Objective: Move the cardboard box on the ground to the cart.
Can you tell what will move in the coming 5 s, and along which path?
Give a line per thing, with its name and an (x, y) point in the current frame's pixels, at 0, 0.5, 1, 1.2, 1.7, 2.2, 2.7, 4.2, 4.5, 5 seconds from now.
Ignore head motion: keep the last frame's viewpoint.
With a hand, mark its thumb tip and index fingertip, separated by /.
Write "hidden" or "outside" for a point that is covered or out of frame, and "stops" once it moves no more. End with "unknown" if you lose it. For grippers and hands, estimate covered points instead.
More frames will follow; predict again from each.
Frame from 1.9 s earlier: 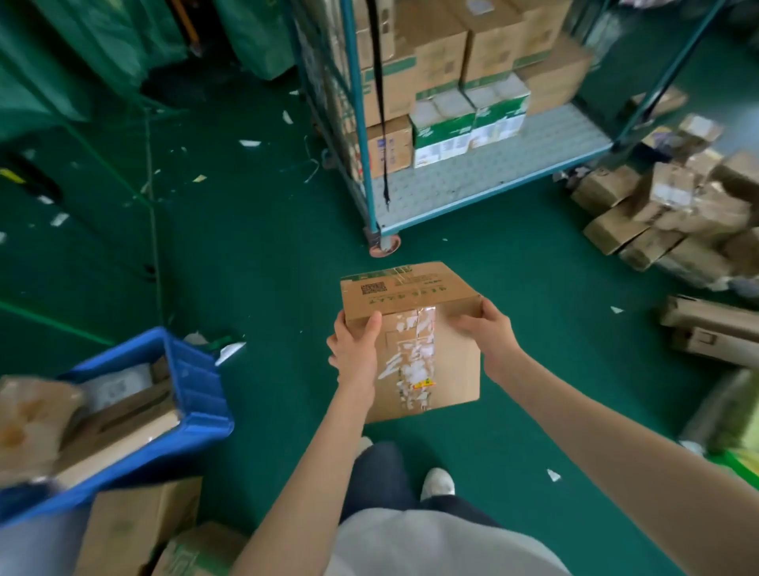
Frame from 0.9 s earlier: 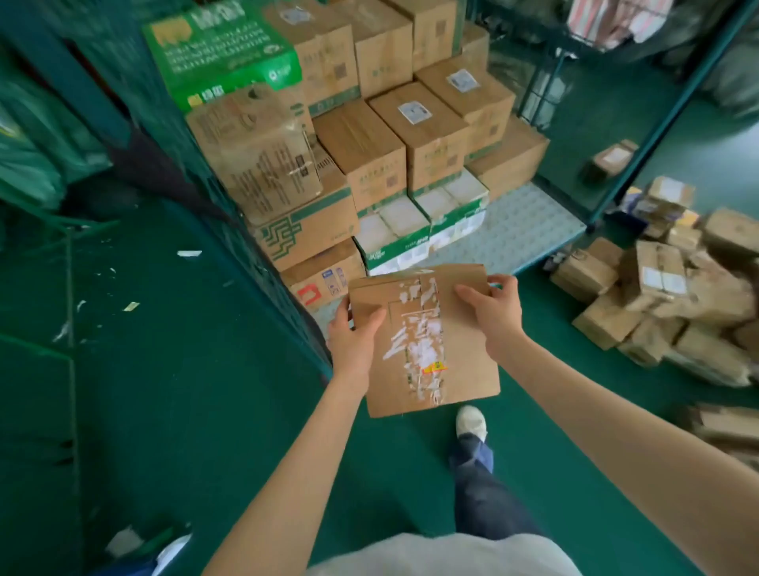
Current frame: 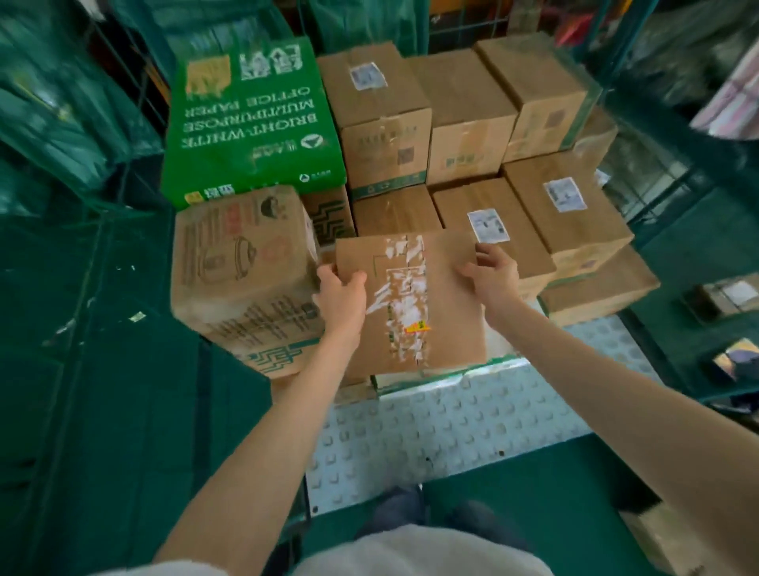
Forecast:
cardboard box with torn label residue: (410, 303) (386, 232) (380, 220) (380, 221) (383, 222) (379, 222) (379, 224) (389, 286) hidden hidden
left hand: (357, 272)/(339, 264) (364, 229)/(329, 210) (385, 274)/(361, 219) (380, 272)/(363, 220) (368, 273)/(359, 224) (363, 271)/(355, 225) (366, 270)/(357, 223) outside outside outside
right hand: (460, 267)/(470, 247) (416, 230)/(424, 201) (403, 219)/(413, 219) (400, 216)/(411, 216) (405, 234)/(411, 219) (403, 239)/(408, 230) (402, 236)/(408, 228) (278, 531)/(278, 530) outside outside

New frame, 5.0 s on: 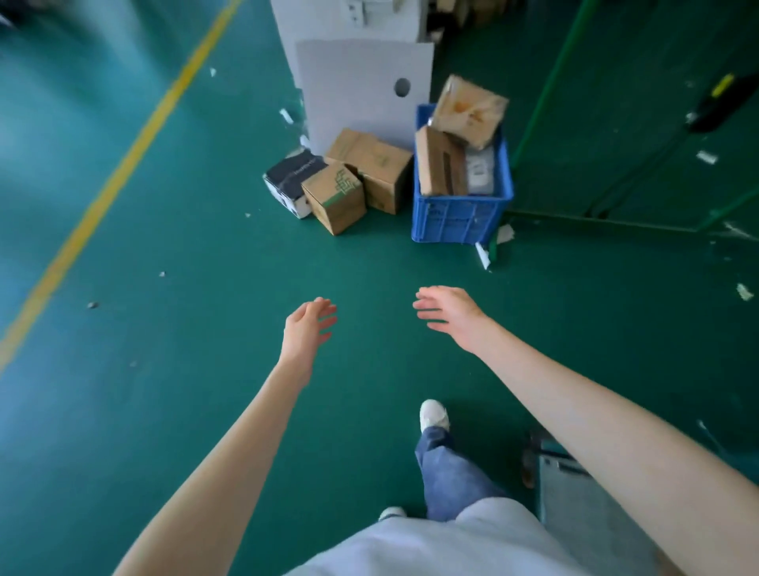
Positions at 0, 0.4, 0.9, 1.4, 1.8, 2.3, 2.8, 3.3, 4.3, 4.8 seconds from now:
China Post box with green pattern: (334, 197) (334, 197) (334, 197) (334, 197) (334, 197) (335, 194) (329, 132) (372, 93) (445, 302) (492, 525)
left hand: (320, 303)/(334, 306) (288, 201)/(299, 204) (266, 131)/(274, 139) (287, 125)/(292, 134) (310, 168)/(303, 176) (325, 194)/(312, 198) (312, 122)/(297, 125) (344, 70)/(341, 64) (430, 243)/(466, 238) (498, 447)/(551, 460)
right hand: (419, 291)/(415, 296) (393, 182)/(389, 191) (328, 114)/(328, 123) (337, 105)/(337, 110) (343, 151)/(348, 155) (348, 180)/(355, 184) (345, 115)/(354, 122) (381, 80)/(394, 97) (416, 315)/(412, 342) (438, 549)/(424, 571)

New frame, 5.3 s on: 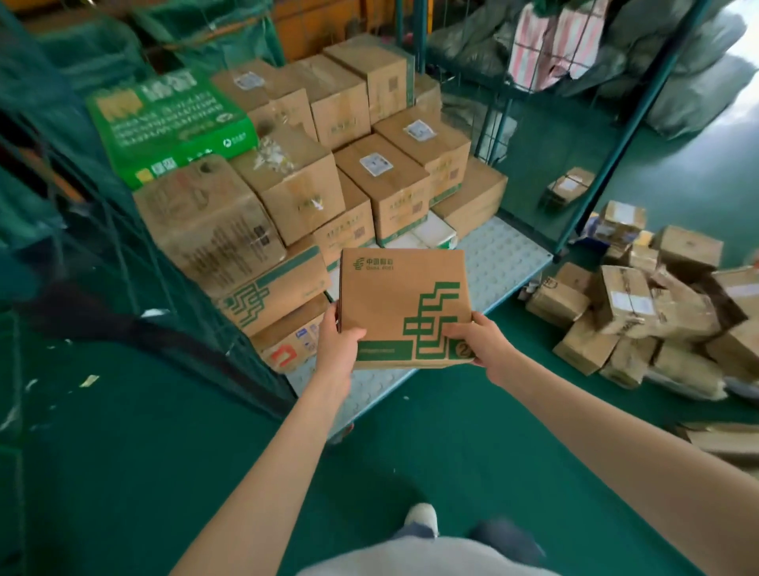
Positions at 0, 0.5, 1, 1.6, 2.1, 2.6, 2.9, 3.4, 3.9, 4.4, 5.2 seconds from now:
China Post box with green pattern: (406, 306) (424, 178) (405, 128) (359, 102) (343, 101) (337, 99) (335, 101) (338, 100) (344, 101) hidden hidden
left hand: (360, 333)/(344, 301) (388, 210)/(364, 189) (383, 171)/(361, 156) (344, 150)/(323, 138) (353, 149)/(346, 163) (324, 127)/(323, 147) (320, 134)/(323, 150) (327, 139)/(326, 162) (333, 199)/(341, 193) (355, 462)/(355, 446) outside
right hand: (443, 330)/(448, 318) (457, 195)/(462, 192) (436, 141)/(436, 138) (395, 124)/(393, 116) (367, 106)/(369, 121) (361, 107)/(363, 120) (361, 114)/(365, 126) (367, 116)/(372, 126) (356, 171)/(359, 174) (329, 365)/(332, 372) outside

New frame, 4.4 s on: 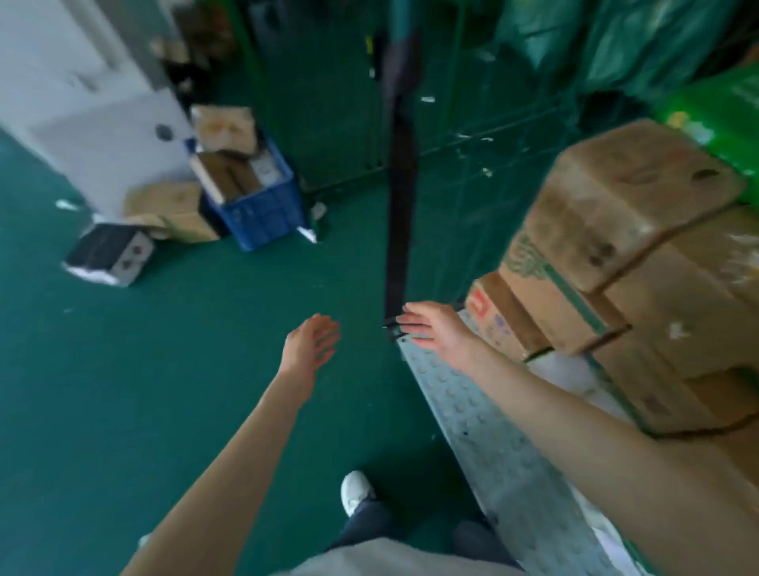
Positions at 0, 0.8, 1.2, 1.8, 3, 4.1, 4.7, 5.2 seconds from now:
black and white KaKaYe box: (109, 253) (109, 253) (109, 253) (109, 253) (104, 250) outside outside (28, 369)
left hand: (319, 320)/(333, 323) (91, 267)/(108, 267) (54, 218)/(68, 220) outside/(7, 193) (106, 260)/(96, 273) outside outside (70, 310)/(116, 328)
right hand: (405, 307)/(401, 311) (176, 221)/(181, 229) (129, 172)/(138, 182) (49, 151)/(53, 156) (114, 233)/(134, 235) outside outside outside

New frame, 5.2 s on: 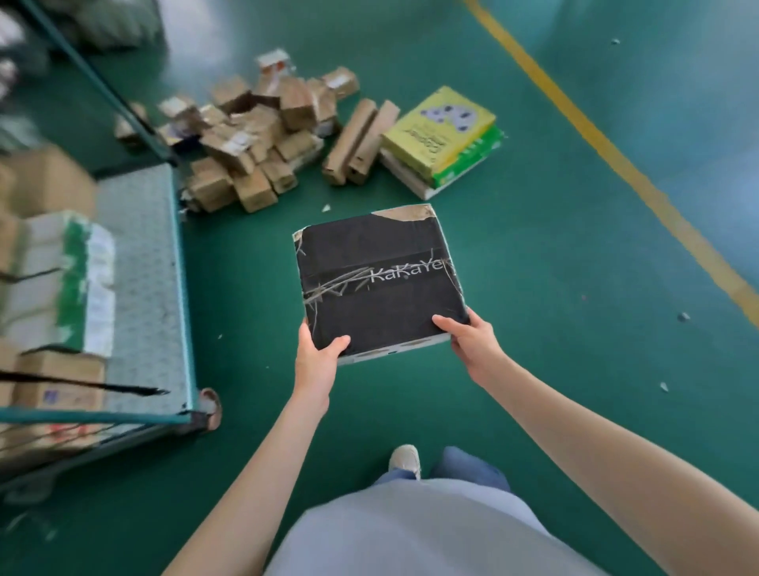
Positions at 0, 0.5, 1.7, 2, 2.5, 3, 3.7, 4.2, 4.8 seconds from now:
black and white KaKaYe box: (379, 283) (281, 223) (55, 171) (15, 163) outside outside outside outside outside
left hand: (345, 333)/(302, 317) (261, 252)/(216, 262) (13, 149)/outside outside outside outside outside outside outside
right hand: (430, 321)/(441, 304) (330, 214)/(330, 203) (62, 101)/(63, 96) (18, 84)/(20, 83) outside outside outside outside outside

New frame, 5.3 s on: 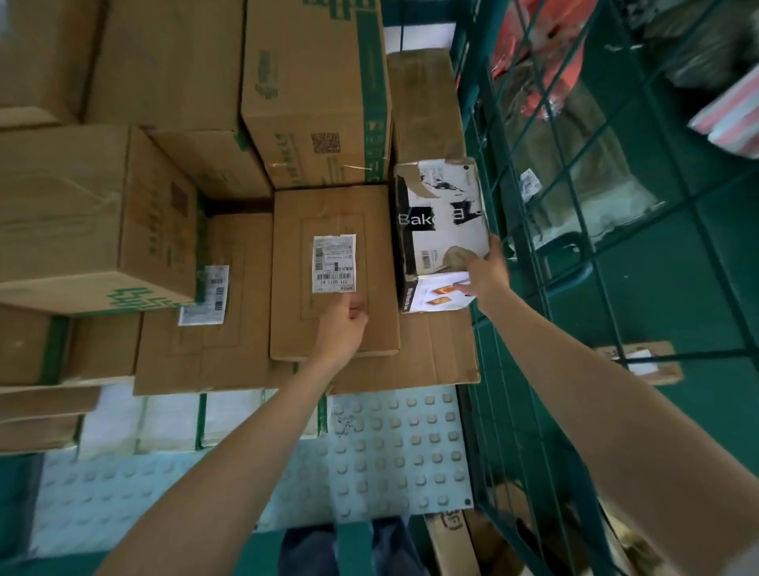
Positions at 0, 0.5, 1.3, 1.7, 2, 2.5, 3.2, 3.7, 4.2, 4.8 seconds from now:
black and white KaKaYe box: (441, 234) (460, 250) (460, 250) hidden hidden hidden hidden hidden hidden hidden
left hand: (364, 311)/(362, 297) (328, 305)/(333, 299) outside outside outside outside outside outside outside outside
right hand: (467, 263)/(489, 235) (446, 299)/(447, 301) outside outside outside outside outside outside outside outside

